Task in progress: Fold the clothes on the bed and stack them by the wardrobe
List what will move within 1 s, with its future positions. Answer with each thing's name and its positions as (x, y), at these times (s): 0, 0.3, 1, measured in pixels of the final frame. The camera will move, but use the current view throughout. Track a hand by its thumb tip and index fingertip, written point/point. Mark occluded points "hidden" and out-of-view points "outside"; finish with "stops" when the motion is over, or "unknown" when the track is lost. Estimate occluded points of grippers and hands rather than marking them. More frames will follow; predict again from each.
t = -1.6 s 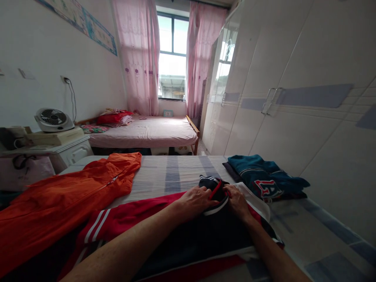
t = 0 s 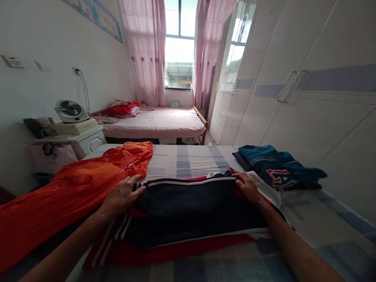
right hand: (236, 179)/(231, 176) (233, 171)/(230, 171) (220, 186)/(219, 175)

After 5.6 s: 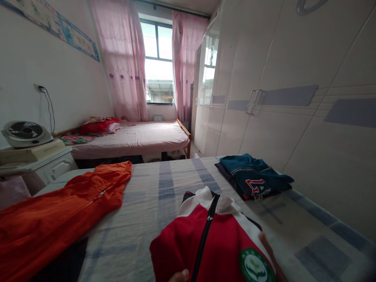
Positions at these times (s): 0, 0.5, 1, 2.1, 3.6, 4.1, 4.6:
red, navy and white track jacket: (210, 239) (235, 191) (248, 167) (248, 170) stops
orange hooded jacket: (65, 210) (65, 210) (65, 210) outside (177, 247) (183, 276) (154, 245)

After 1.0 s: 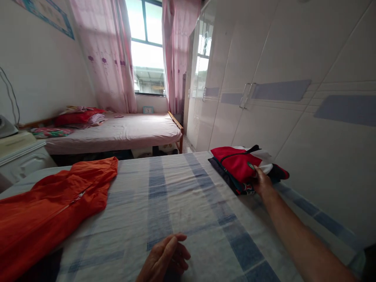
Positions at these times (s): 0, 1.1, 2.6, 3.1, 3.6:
orange hooded jacket: (56, 204) outside (170, 258) outside (140, 271)
left hand: (178, 234)/(189, 241) outside unknown
right hand: (256, 168)/(256, 168) (208, 203)/(206, 194) (248, 197)/(242, 184) (252, 205)/(247, 200) (202, 172)/(198, 172)

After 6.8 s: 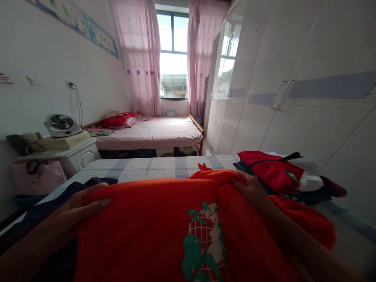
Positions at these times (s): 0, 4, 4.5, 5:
orange hooded jacket: (188, 229) (202, 191) (191, 150) (191, 198)
left hand: (113, 195)/(117, 188) (88, 172)/(118, 182) unknown
right hand: (231, 178)/(226, 176) (258, 151)/(250, 154) (252, 113)/(247, 118) (274, 210)/(265, 206)

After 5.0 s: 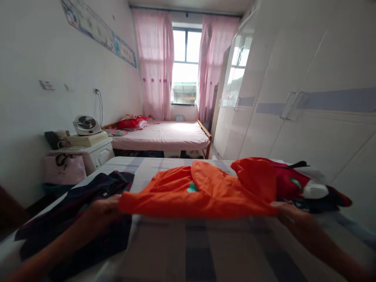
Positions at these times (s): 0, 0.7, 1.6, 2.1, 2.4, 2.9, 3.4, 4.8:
orange hooded jacket: (200, 192) (206, 225) (208, 230) (210, 229) (212, 227) (206, 228) (203, 231) (198, 222)
left hand: (127, 207)/(134, 202) (131, 240)/(138, 232) (143, 264)/(156, 240) (195, 184)/(195, 180) (202, 171)/(199, 170) (173, 208)/(171, 211) (166, 273)/(178, 241) (156, 189)/(157, 188)
right hand: (275, 210)/(267, 206) (268, 236)/(267, 239) (248, 238)/(247, 242) (246, 238)/(245, 244) (246, 238)/(245, 245) (248, 240)/(247, 245) (253, 255)/(245, 234) unknown

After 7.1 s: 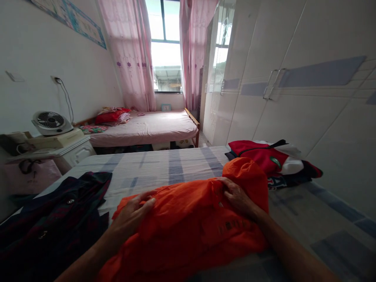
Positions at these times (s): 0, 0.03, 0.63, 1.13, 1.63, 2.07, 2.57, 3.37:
left hand: (158, 200)/(161, 193) (156, 201)/(157, 194) (136, 206)/(133, 202) (139, 209)/(135, 207) (140, 216)/(140, 214) (150, 206)/(147, 218) (136, 220)/(136, 217) (164, 243)/(169, 217)
right hand: (225, 192)/(215, 181) (225, 193)/(215, 181) (224, 193)/(215, 181) (224, 192)/(215, 182) (224, 192)/(215, 182) (223, 192)/(215, 183) (223, 193)/(214, 182) (293, 182)/(289, 176)

